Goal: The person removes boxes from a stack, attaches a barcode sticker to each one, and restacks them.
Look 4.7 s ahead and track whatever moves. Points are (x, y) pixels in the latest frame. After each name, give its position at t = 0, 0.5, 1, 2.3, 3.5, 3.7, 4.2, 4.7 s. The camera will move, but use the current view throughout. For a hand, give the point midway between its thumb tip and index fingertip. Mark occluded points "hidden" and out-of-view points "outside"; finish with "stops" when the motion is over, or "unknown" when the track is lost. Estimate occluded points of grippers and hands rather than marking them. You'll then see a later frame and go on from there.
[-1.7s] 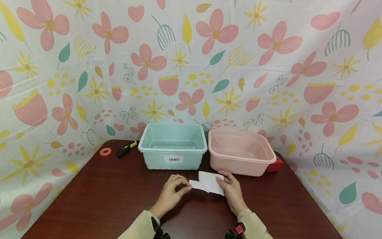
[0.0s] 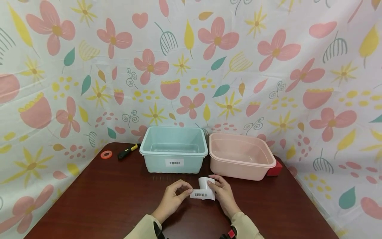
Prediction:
white barcode sticker: (201, 195) (189, 177) (189, 176) (204, 189) (228, 190) (230, 186) (235, 179) (238, 176)
white sticker backing paper: (207, 185) (183, 190) (157, 185) (165, 194) stops
left hand: (198, 190) (187, 179) (185, 178) (201, 189) (227, 186) (230, 183) (235, 176) (238, 172)
right hand: (214, 179) (189, 178) (179, 174) (217, 181) (238, 191) (241, 189) (247, 181) (250, 177)

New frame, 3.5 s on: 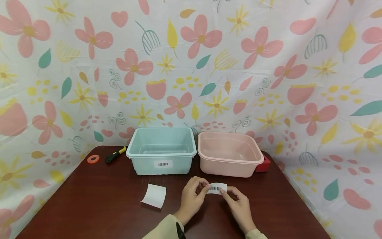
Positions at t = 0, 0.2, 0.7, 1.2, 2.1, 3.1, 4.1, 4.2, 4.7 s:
white barcode sticker: (216, 189) (219, 184) (224, 177) (227, 174) (228, 171) stops
left hand: (216, 185) (219, 181) (223, 174) (227, 170) (228, 168) stops
right hand: (227, 189) (230, 187) (236, 179) (239, 175) stops

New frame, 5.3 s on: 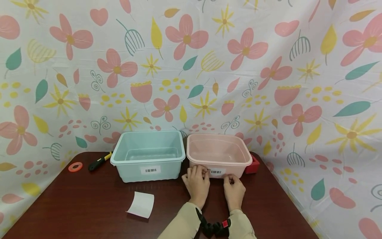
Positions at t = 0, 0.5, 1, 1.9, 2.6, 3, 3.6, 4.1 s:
pink plastic tub: (218, 156) (218, 156) (218, 156) (218, 156) (218, 156) (219, 156) (219, 158) (223, 149)
white barcode sticker: (216, 172) (216, 172) (216, 172) (216, 172) (216, 172) (215, 172) (215, 173) (217, 164)
left hand: (214, 171) (213, 174) (208, 179) (190, 183) (131, 147) (122, 152) stops
right hand: (232, 177) (232, 178) (232, 179) (245, 173) (259, 155) (254, 155) (255, 159) (260, 155)

